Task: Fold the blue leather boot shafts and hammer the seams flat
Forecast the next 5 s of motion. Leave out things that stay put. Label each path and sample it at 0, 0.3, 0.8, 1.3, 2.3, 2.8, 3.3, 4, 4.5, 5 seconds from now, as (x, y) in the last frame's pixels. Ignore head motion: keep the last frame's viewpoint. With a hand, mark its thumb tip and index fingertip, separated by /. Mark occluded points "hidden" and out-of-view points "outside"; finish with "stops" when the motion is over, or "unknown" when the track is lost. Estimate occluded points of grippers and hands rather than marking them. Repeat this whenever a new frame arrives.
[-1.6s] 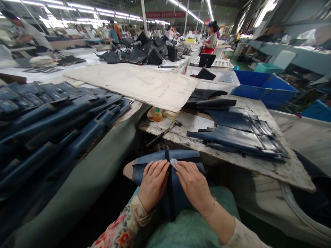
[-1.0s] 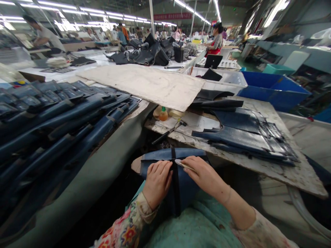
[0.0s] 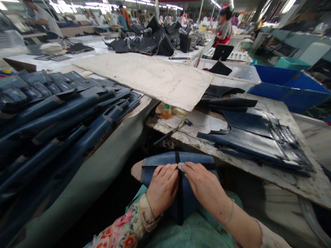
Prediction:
small hammer with black grip: (173, 132) (173, 132) (173, 132) (173, 132) (173, 132) (175, 130) (165, 153) (154, 188) (156, 186) (189, 188)
small grey folding tool: (182, 167) (186, 166) (178, 168) (159, 169) (185, 171) (189, 180) (190, 184) (190, 185) (189, 184) (192, 186)
blue leather boot shaft: (179, 179) (180, 180) (179, 185) (177, 185) (188, 184) (187, 181) (182, 184) stops
left hand: (176, 178)/(181, 171) (177, 180)/(181, 172) (163, 180)/(169, 172) (151, 179)/(157, 170) (149, 156)/(151, 164) (169, 137)/(168, 135) (149, 167)/(146, 171) (133, 213)/(140, 199) (135, 211)/(141, 197) (170, 200)/(172, 195)
right hand: (189, 172)/(180, 166) (195, 174)/(184, 166) (187, 177)/(175, 172) (165, 175)/(157, 171) (199, 182)/(185, 173) (198, 193)/(188, 182) (202, 198)/(190, 187) stops

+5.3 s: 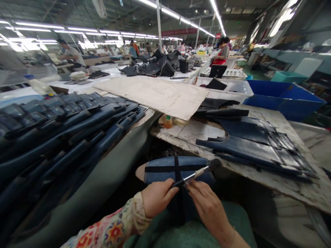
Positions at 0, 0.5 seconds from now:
small hammer with black grip: (192, 176) (149, 189)
left hand: (177, 189)/(175, 192) (137, 206)/(139, 211)

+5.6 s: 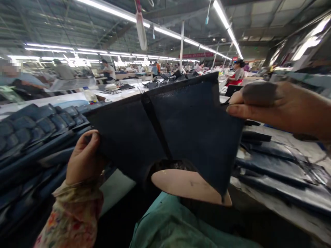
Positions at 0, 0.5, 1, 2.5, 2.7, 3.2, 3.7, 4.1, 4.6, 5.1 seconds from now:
small grey folding tool: (260, 94) (213, 123) (229, 174) (235, 211) (237, 214) (242, 195) (221, 188) (205, 181) (206, 183) (205, 184)
blue leather boot shaft: (163, 131) (170, 153) (201, 201) (198, 189) (198, 189) (198, 188) (198, 188) (197, 188) (198, 192) (197, 192)
left hand: (100, 133)/(98, 131) (123, 157)/(123, 154) unknown
right hand: (232, 112)/(237, 114) (202, 131)/(211, 133) (228, 176)/(236, 181) (244, 221)/(238, 204) (246, 222)/(239, 205) (250, 208)/(243, 195) (227, 201)/(220, 189) (210, 190)/(204, 182) stops

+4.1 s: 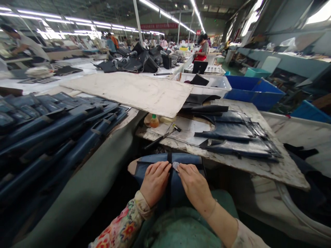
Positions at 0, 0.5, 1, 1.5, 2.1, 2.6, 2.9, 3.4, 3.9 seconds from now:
small grey folding tool: (176, 166) (177, 169) (176, 170) (176, 169) (173, 168) (172, 163) (180, 166) (167, 164) (152, 165)
left hand: (168, 174)/(172, 166) (164, 184)/(168, 172) (164, 184)/(167, 172) (166, 171)/(167, 168) (166, 177)/(171, 170) (168, 177)/(172, 170) (164, 178)/(169, 169) (156, 177)/(160, 167) (147, 175)/(149, 165)
right hand: (181, 174)/(176, 167) (182, 175)/(177, 170) (181, 173)/(175, 170) (181, 173)/(175, 169) (180, 173)/(172, 167) (180, 170)/(171, 163) (187, 173)/(179, 165) (174, 171)/(165, 165) (157, 170)/(150, 167)

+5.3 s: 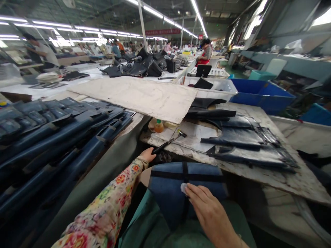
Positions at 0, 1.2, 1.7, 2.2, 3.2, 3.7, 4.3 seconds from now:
small hammer with black grip: (168, 143) (152, 191) (159, 194) (157, 188) (163, 193) (133, 196) (175, 139)
small grey folding tool: (184, 187) (185, 192) (183, 194) (186, 194) (185, 197) (185, 194) (216, 180)
blue leather boot shaft: (185, 188) (182, 192) (179, 193) (180, 191) (179, 193) (179, 191) (179, 186)
left hand: (157, 153)/(156, 150) (139, 208)/(141, 208) (144, 214)/(146, 214) (145, 207)/(146, 212) (152, 207)/(150, 216) (117, 215)/(119, 215) (169, 145)/(168, 144)
right hand: (195, 200)/(184, 189) (195, 205)/(184, 192) (196, 207)/(184, 194) (197, 208)/(185, 195) (196, 209)/(185, 196) (196, 207)/(185, 193) (222, 189)/(214, 180)

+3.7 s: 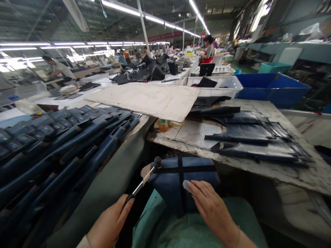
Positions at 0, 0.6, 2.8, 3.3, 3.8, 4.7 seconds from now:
small hammer with black grip: (141, 185) (178, 137) stops
small grey folding tool: (187, 185) (216, 172) (282, 148) hidden hidden (250, 148)
blue leather boot shaft: (257, 151) (257, 151) (253, 146) hidden hidden (244, 164)
left hand: (128, 200)/(130, 201) (172, 143)/(171, 142) (183, 163)/(182, 159) (181, 164)/(182, 159) (182, 163)/(182, 159) (210, 159)/(213, 152)
right hand: (197, 196)/(187, 183) (221, 179)/(214, 171) (300, 138)/(298, 138) unknown

